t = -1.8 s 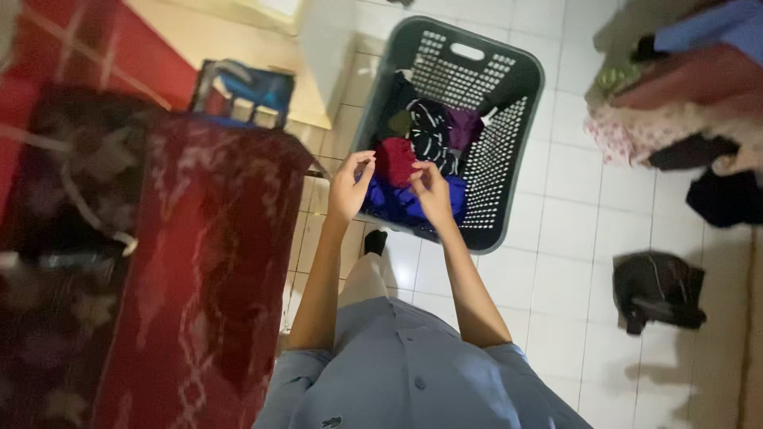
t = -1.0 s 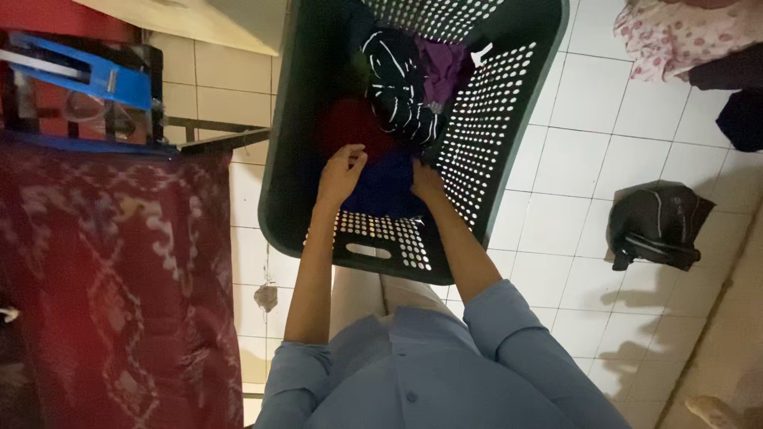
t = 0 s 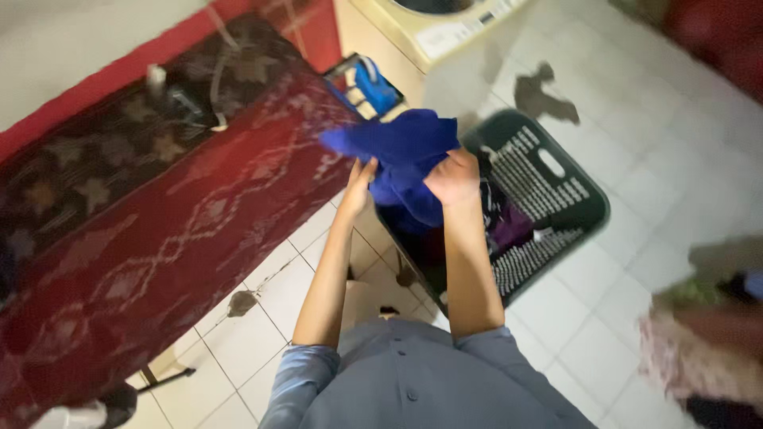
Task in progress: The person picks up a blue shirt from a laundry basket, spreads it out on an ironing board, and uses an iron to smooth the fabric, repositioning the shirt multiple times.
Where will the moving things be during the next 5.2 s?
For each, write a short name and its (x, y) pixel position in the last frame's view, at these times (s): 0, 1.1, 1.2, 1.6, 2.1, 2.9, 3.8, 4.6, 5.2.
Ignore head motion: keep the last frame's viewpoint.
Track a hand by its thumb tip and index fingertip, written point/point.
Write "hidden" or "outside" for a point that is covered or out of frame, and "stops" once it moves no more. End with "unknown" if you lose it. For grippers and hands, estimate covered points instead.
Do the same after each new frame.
blue shirt: (405, 161) (255, 248) (247, 260) (116, 319) (69, 328) (76, 336) (127, 264) (134, 310) (156, 291)
left hand: (380, 149)/(380, 146) (98, 272)/(50, 268) (97, 272)/(46, 270) (11, 308)/outside outside outside (24, 294)/(32, 301) (133, 300)/(98, 290) (146, 285)/(125, 280)
right hand: (450, 141)/(434, 125) (144, 208)/(137, 207) (114, 234)/(102, 224) (97, 288)/(55, 257) (104, 266)/(105, 255) (56, 310)/(20, 271) (168, 160)/(158, 147) (82, 237)/(80, 235) (92, 235)/(83, 234)

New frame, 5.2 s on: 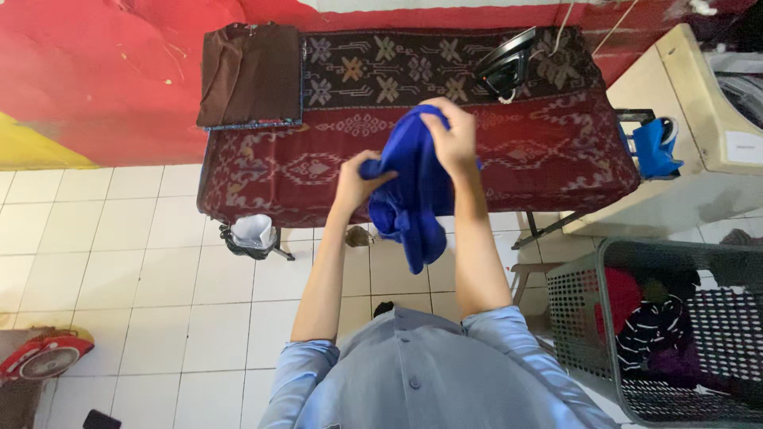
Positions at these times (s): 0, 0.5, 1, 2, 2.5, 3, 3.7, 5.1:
blue shirt: (411, 185) (385, 199) (417, 173) (397, 171) (404, 158) (367, 175) (354, 141) (374, 135)
left hand: (395, 176)/(385, 162) (400, 142)/(392, 123) (381, 182)/(382, 171) (341, 136)/(345, 127) (367, 133)/(368, 116) (339, 103)/(316, 75) (273, 67)/(263, 49) (364, 85)/(353, 79)
right hand: (424, 117)/(419, 112) (396, 159)/(400, 115) (461, 106)/(464, 88) (478, 106)/(480, 95) (452, 83)/(466, 80) (374, 159)/(394, 146) (489, 115)/(492, 117) (476, 118)/(488, 117)

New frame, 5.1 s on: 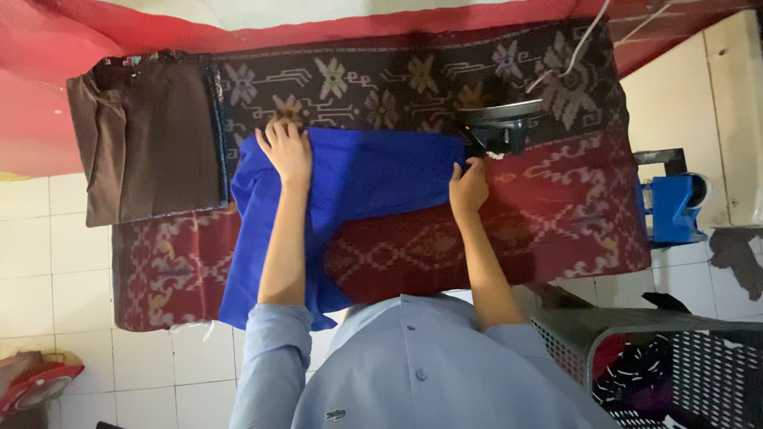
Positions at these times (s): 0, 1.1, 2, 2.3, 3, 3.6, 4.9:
blue shirt: (328, 191) (307, 211) (318, 207) (317, 208) (325, 198) (339, 191) (330, 197)
left hand: (308, 123)/(293, 116) (345, 213)/(349, 189) (361, 232)/(369, 206) (365, 225)/(367, 206) (340, 148)/(307, 114) (360, 139)/(308, 103) (356, 165)/(333, 126)
right hand: (456, 156)/(472, 154) (284, 134)/(297, 121) (280, 113)/(291, 111) (281, 117)/(291, 113) (399, 146)/(408, 113) (412, 154)/(435, 126) (445, 139)/(454, 136)

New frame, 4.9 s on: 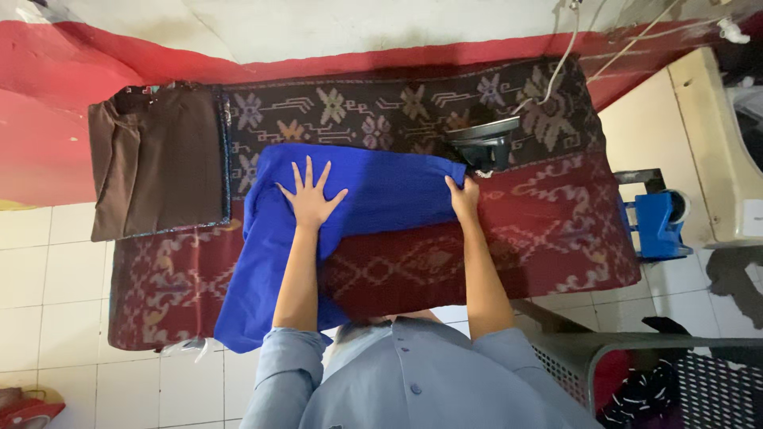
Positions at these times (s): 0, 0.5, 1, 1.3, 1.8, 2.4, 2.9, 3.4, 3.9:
black corded iron: (482, 144) (482, 144) (485, 144) (475, 114) (360, 205) (344, 203) (321, 172) (334, 190) (313, 161)
left hand: (353, 186)/(332, 150) (439, 206)/(431, 167) (450, 213)/(447, 174) (432, 219)/(433, 194) (315, 209)/(308, 193) (309, 212)/(303, 200) (297, 207)/(292, 199) (287, 143)/(274, 149) (282, 139)/(270, 142)
right hand: (438, 161)/(446, 158) (438, 158)/(446, 161) (476, 148)/(510, 132) (470, 120)/(483, 118) (341, 200)/(362, 193) (323, 192)/(346, 187) (300, 154)/(323, 152) (317, 175)/(340, 176) (295, 158)/(316, 154)

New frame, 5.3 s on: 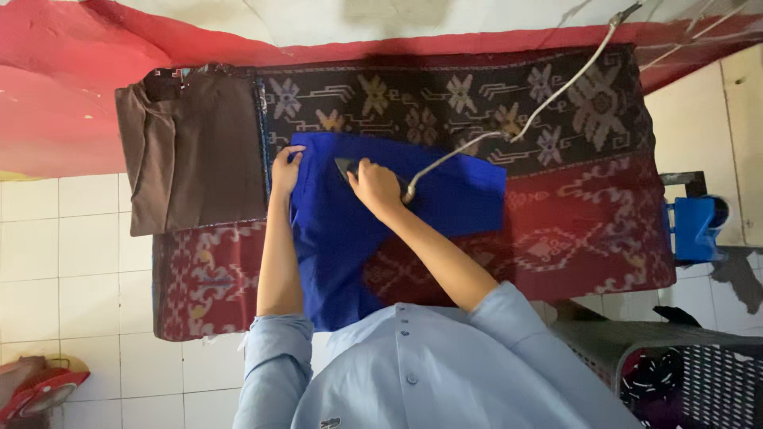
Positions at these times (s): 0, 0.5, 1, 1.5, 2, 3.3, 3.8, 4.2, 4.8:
black corded iron: (368, 182) (356, 144) (373, 166) (384, 186) (411, 220) (396, 220) (424, 178) (432, 203) (428, 215)
left hand: (309, 136)/(310, 129) (352, 200)/(351, 196) (357, 209)/(359, 203) (353, 208)/(357, 204) (354, 208)/(356, 205) (347, 214)/(346, 208) (351, 214)/(353, 208) stops
right hand: (343, 169)/(364, 168) (326, 127)/(349, 126) (342, 157)/(363, 149) (358, 172)/(379, 168) (388, 206)/(409, 204) (372, 208)/(394, 206) (395, 166)/(418, 161) (404, 193)/(427, 187) (400, 209)/(423, 202)

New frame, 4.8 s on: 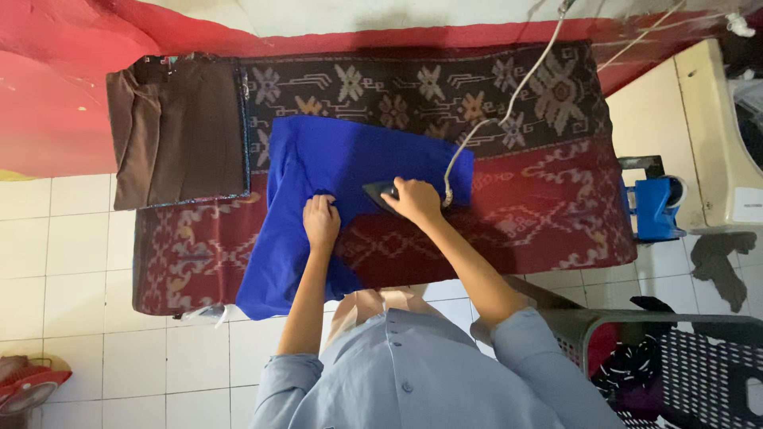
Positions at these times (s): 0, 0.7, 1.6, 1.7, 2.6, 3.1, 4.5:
black corded iron: (403, 198) (385, 169) (382, 135) (389, 135) (396, 172) (428, 153) (434, 169)
left hand: (331, 198)/(333, 193) (349, 192)/(329, 166) (342, 192)/(325, 170) (341, 193)/(325, 171) stops
right hand: (376, 192)/(398, 185) (358, 158)/(380, 154) (358, 108)/(381, 110) (364, 104)/(387, 107) (370, 162)/(392, 154) (410, 115)/(432, 124) (426, 133)/(441, 136)

